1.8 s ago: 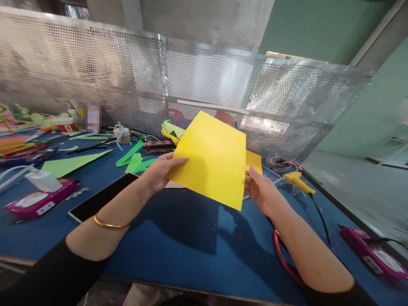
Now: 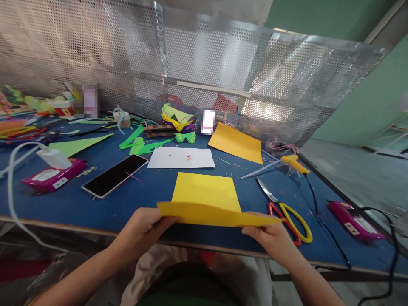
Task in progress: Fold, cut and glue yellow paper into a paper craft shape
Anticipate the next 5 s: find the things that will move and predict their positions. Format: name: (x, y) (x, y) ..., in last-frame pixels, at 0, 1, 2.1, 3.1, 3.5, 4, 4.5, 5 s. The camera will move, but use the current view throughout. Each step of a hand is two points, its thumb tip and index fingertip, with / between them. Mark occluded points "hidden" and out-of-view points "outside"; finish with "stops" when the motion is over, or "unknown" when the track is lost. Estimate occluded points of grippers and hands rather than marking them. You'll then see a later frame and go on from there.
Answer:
bright yellow paper sheet: (209, 204) (207, 197) (210, 197) (206, 197) (207, 197) (205, 194) (210, 194) (210, 195)
left hand: (177, 216)/(182, 220) (183, 192)/(179, 178) (192, 217)/(194, 179) (189, 216)/(200, 186) (190, 215)/(200, 187) (194, 214)/(198, 189) (193, 201)/(200, 188) (195, 210)/(198, 189)
right hand: (239, 223)/(232, 217) (230, 190)/(233, 179) (233, 193)/(235, 179) (231, 193)/(230, 183) (231, 192)/(230, 182) (214, 208)/(210, 190) (198, 228)/(196, 201) (199, 235)/(193, 211)

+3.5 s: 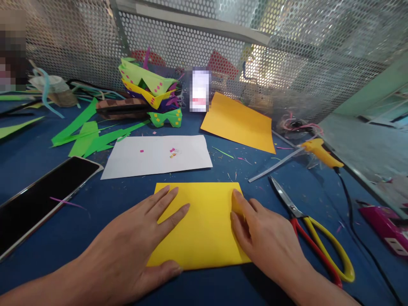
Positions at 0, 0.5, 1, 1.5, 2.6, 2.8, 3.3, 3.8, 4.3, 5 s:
bright yellow paper sheet: (201, 224) (198, 224) (205, 222) (206, 224) (205, 227) (204, 228) (204, 225) (204, 225) (203, 228) (220, 231)
left hand: (173, 262)/(188, 209) (181, 261)/(187, 210) (178, 238)/(189, 209) (181, 256)/(187, 208) (182, 268)/(186, 206) (182, 270)/(186, 206) (182, 270)/(187, 207) (181, 272)/(188, 214) (184, 290)/(195, 259) (112, 264)/(138, 244)
right hand: (237, 213)/(234, 192) (213, 259)/(205, 217) (187, 299)/(183, 240) outside/(178, 261) outside/(207, 276) outside/(216, 276) (259, 300)/(247, 271) (217, 274)/(203, 254) (213, 276)/(200, 254) (229, 274)/(213, 251)

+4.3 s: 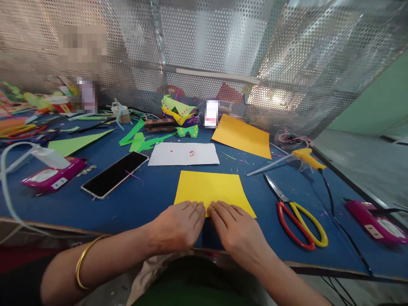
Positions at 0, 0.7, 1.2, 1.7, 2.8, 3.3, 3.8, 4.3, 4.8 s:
bright yellow paper sheet: (212, 192) (223, 193) (223, 167) (213, 151) (213, 149) (208, 154) (213, 178) (212, 200) (215, 189)
left hand: (200, 221)/(206, 213) (160, 203)/(171, 201) (195, 157)/(201, 155) (192, 151)/(195, 147) (197, 157)/(198, 153) (191, 154)/(192, 151) (174, 166)/(178, 153) (178, 197)/(185, 199) (178, 195)/(184, 200)
right hand: (218, 218)/(209, 208) (228, 216)/(218, 207) (231, 192)/(220, 182) (244, 151)/(246, 149) (235, 160)/(238, 158) (223, 173)/(225, 156) (231, 188)/(220, 182) (234, 214)/(222, 209) (233, 208)/(232, 205)

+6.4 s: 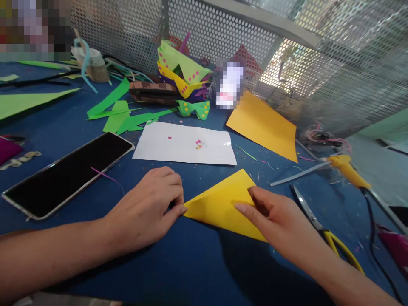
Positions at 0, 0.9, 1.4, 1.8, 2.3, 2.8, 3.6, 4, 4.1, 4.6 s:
left hand: (186, 204)/(176, 213) (187, 201)/(180, 210) (188, 200)/(179, 209) (185, 201)/(178, 209) (207, 270)/(221, 215) outside/(226, 227) (209, 301)/(226, 225) (209, 291)/(227, 224) (209, 290)/(226, 224) (211, 291)/(231, 226)
right hand: (237, 203)/(256, 216) (231, 188)/(240, 200) (232, 189)/(234, 196) (232, 191)/(235, 197) (231, 190)/(234, 195) (234, 192)/(236, 198) (250, 202)/(253, 205) (255, 218)/(257, 214) (254, 216)/(256, 213) (257, 221)/(259, 216)

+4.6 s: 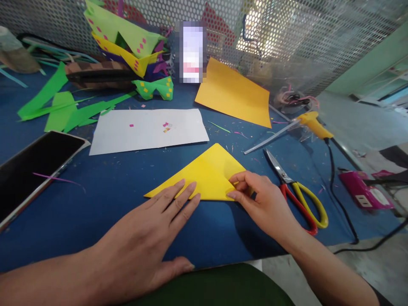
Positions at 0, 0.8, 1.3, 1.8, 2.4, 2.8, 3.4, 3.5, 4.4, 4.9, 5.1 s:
left hand: (191, 258)/(203, 200) (192, 256)/(203, 200) (192, 252)/(201, 201) (189, 249)/(202, 201) (191, 251)/(202, 201) (191, 251)/(203, 200) (190, 252)/(203, 201) (190, 251)/(203, 202) (195, 253)/(202, 202) (191, 264)/(194, 198) (161, 256)/(164, 198)
right hand: (230, 190)/(231, 186) (228, 188)/(232, 184) (217, 237)/(207, 208) (219, 247)/(216, 204) (233, 235)/(230, 204) (258, 214)/(251, 200) (240, 194)/(246, 201) (240, 195)/(247, 201) (233, 240)/(230, 203) (228, 211)/(216, 195) (234, 207)/(216, 196)

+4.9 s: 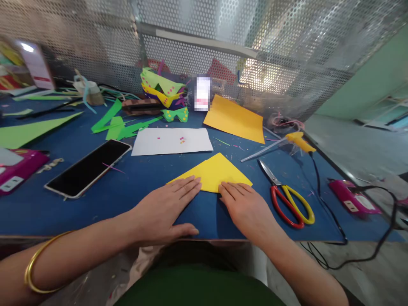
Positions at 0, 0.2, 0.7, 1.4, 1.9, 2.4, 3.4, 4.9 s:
bright yellow paper sheet: (215, 173) (214, 175) (213, 174) (215, 143) (220, 166) (213, 151) (203, 128) (196, 149)
left hand: (197, 231)/(201, 188) (176, 222)/(179, 186) (177, 180)/(175, 182) (189, 139)/(195, 138) (194, 137)/(202, 144) (193, 146)/(196, 141) (179, 136)/(180, 128) (198, 139)/(195, 131)
right hand: (226, 199)/(218, 188) (232, 196)/(217, 189) (230, 187)/(236, 193) (225, 143)/(239, 121) (237, 141)/(241, 134) (234, 141)/(237, 133) (238, 142)/(237, 139) (245, 154)/(246, 153)

